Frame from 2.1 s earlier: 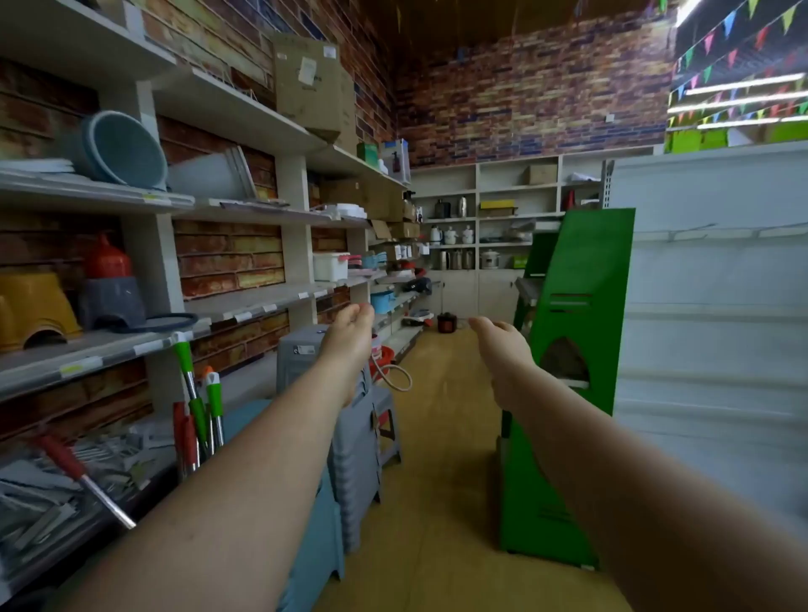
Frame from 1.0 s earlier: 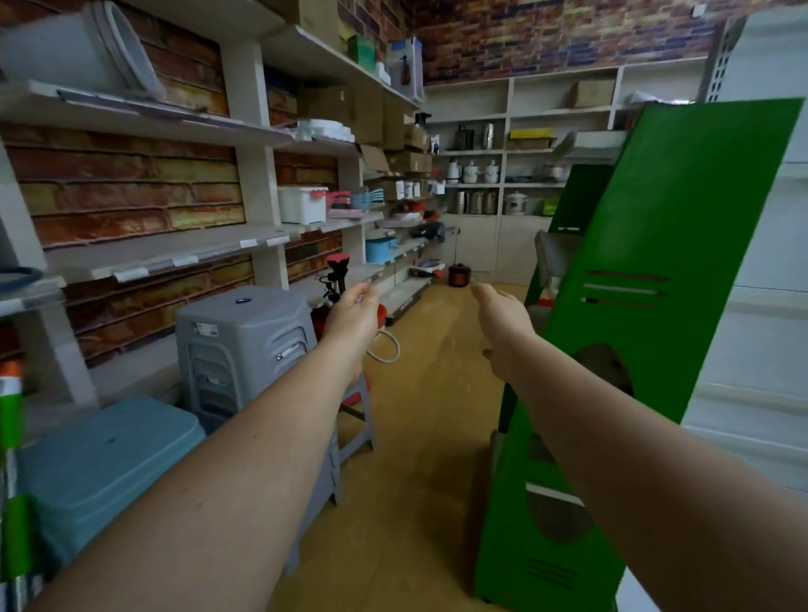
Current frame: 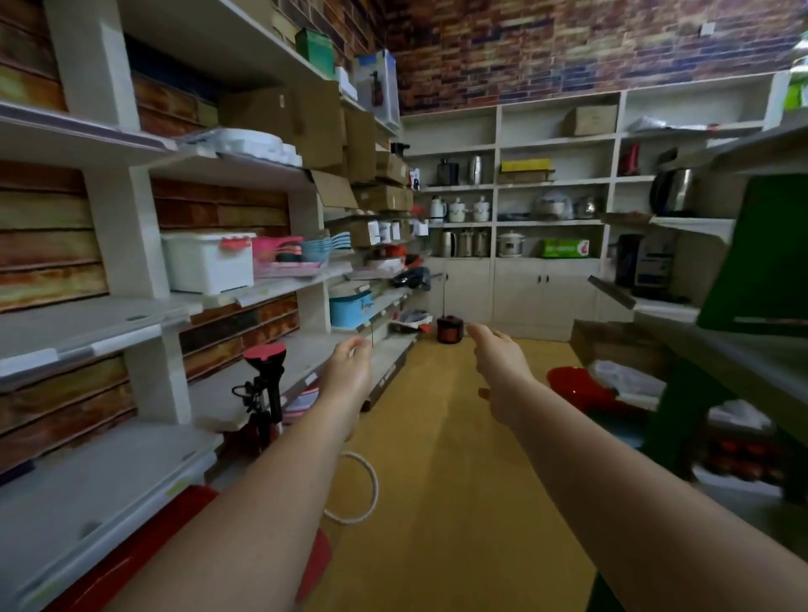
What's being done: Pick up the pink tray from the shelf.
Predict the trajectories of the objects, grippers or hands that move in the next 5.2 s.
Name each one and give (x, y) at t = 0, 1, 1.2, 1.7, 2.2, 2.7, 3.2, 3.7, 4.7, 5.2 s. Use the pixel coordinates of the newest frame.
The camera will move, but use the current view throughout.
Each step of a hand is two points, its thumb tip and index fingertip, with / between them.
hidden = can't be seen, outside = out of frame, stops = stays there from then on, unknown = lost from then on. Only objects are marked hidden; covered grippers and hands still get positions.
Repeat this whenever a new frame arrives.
pink floral tray: (376, 270) (376, 270) (376, 270) (376, 270) (376, 270) (376, 270) (376, 270) (376, 271) (386, 258) (404, 255)
left hand: (363, 340)/(364, 335) (411, 263)/(410, 264) (420, 256)/(419, 256) (413, 252)/(411, 253) (411, 253)/(408, 254) (404, 254)/(399, 255) (400, 264)/(393, 263) (397, 267)/(391, 267) (407, 250)/(404, 249) (426, 247)/(425, 246)
right hand: (471, 325)/(480, 329) (445, 261)/(448, 265) (449, 254)/(449, 256) (435, 250)/(435, 254) (425, 251)/(424, 254) (411, 256)/(409, 255) (403, 265)/(398, 263) (401, 266)/(396, 267) (409, 249)/(407, 248) (426, 245)/(424, 244)

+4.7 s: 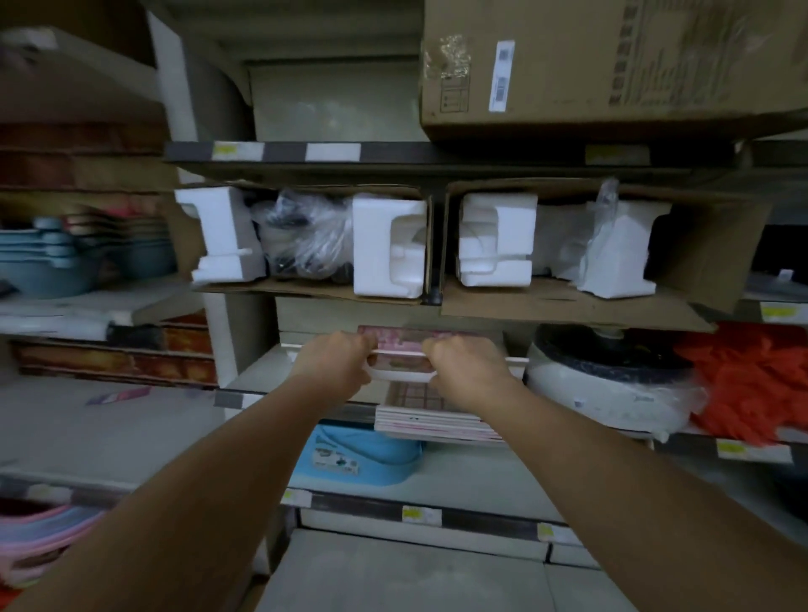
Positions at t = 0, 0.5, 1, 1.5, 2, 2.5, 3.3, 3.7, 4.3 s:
pink floral tray: (401, 351) (286, 382) outside hidden hidden hidden outside outside outside
left hand: (367, 366)/(371, 352) (193, 429)/(200, 410) outside unknown
right hand: (439, 366)/(431, 355) (306, 414)/(298, 395) outside unknown

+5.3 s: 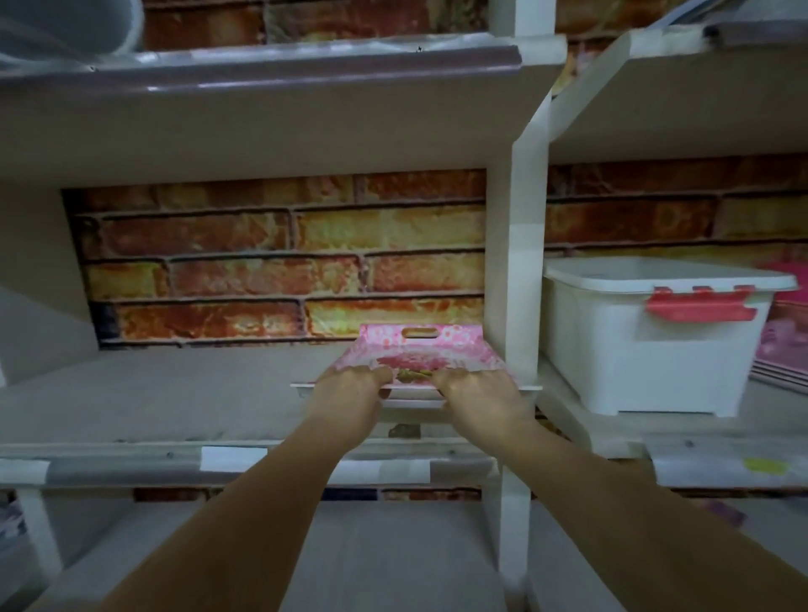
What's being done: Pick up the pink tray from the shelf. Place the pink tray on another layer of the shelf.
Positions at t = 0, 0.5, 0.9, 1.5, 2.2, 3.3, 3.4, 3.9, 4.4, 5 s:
left hand: (377, 386)/(388, 379) (384, 401)/(390, 392) (411, 394)/(397, 400) (401, 370)/(398, 368) (528, 544)/(524, 527) unknown
right hand: (459, 386)/(439, 375) (420, 394)/(428, 387) (409, 399)/(428, 406) (426, 377)/(439, 372) (647, 611)/(658, 577) unknown

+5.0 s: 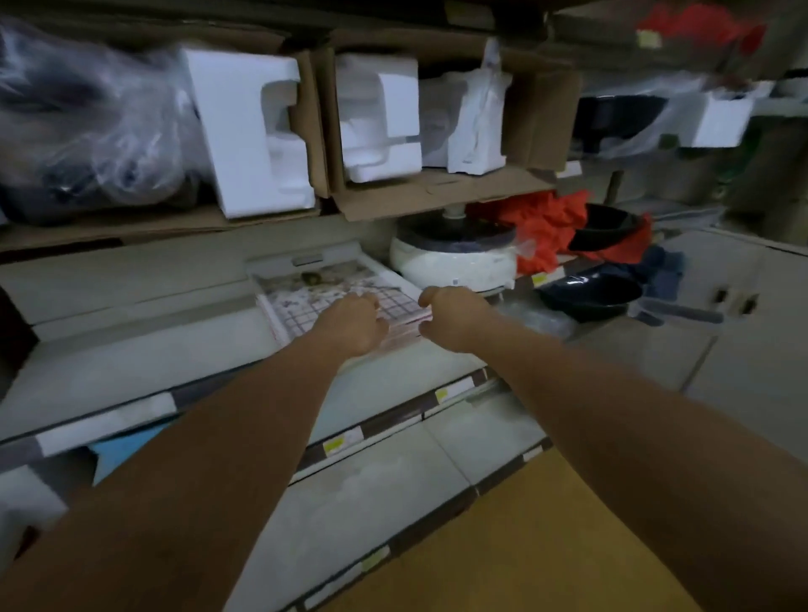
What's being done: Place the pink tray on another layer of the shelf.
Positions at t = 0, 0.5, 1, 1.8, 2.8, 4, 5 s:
white tray with grid pattern: (338, 298) (340, 302) (339, 303) (349, 279) hidden hidden hidden
left hand: (384, 315)/(373, 297) (380, 329)/(355, 315) (382, 332)/(368, 328) (393, 279)/(387, 262) unknown
right hand: (422, 319)/(422, 301) (429, 318)/(417, 307) (406, 328)/(404, 326) (440, 255)/(422, 251) unknown

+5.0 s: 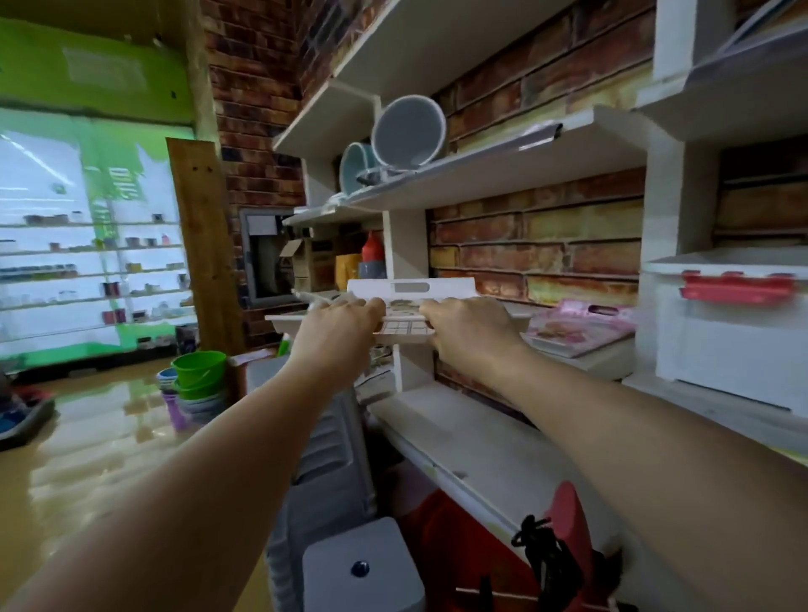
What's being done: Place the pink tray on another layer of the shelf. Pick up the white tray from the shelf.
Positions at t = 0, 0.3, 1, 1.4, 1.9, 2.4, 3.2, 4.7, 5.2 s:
white tray with grid pattern: (404, 317) (430, 315) (478, 309) (487, 308) (505, 309) (505, 312) (504, 327) stops
left hand: (370, 328)/(378, 306) (410, 314)/(418, 307) (467, 312)/(474, 306) (481, 313)/(482, 311) (506, 331)/(508, 317) (510, 326)/(517, 318) (554, 310)/(568, 312) unknown
right hand: (431, 320)/(419, 308) (454, 321)/(451, 308) (497, 319)/(497, 306) (505, 316)/(508, 309) (510, 331)/(525, 318) (507, 329)/(533, 322) (575, 323)/(596, 321) unknown

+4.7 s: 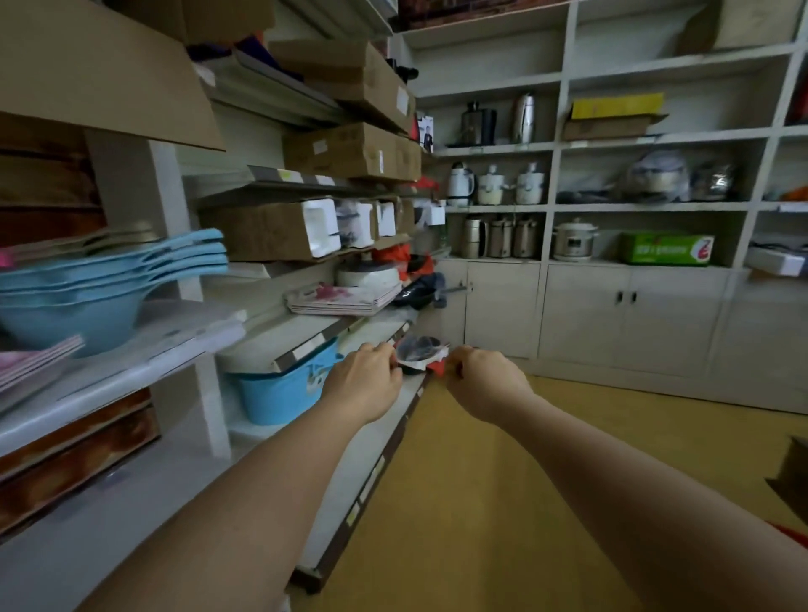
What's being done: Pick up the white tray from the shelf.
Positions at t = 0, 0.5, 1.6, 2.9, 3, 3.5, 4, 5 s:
white tray with pink blossoms: (345, 295) (345, 295) (345, 295) (350, 285) (351, 282) (374, 269) (428, 267) (495, 296)
left hand: (398, 359)/(392, 355) (408, 299)/(403, 299) (392, 285)/(380, 285) (376, 272)/(371, 267) (377, 271)/(372, 266) (412, 258)/(406, 252) (476, 252)/(470, 246) (556, 266)/(548, 255)
right hand: (456, 367)/(444, 360) (440, 299)/(438, 296) (406, 282)/(400, 281) (387, 266)/(381, 266) (389, 264)/(383, 264) (420, 250)/(413, 250) (470, 245)/(466, 245) (514, 259)/(515, 253)

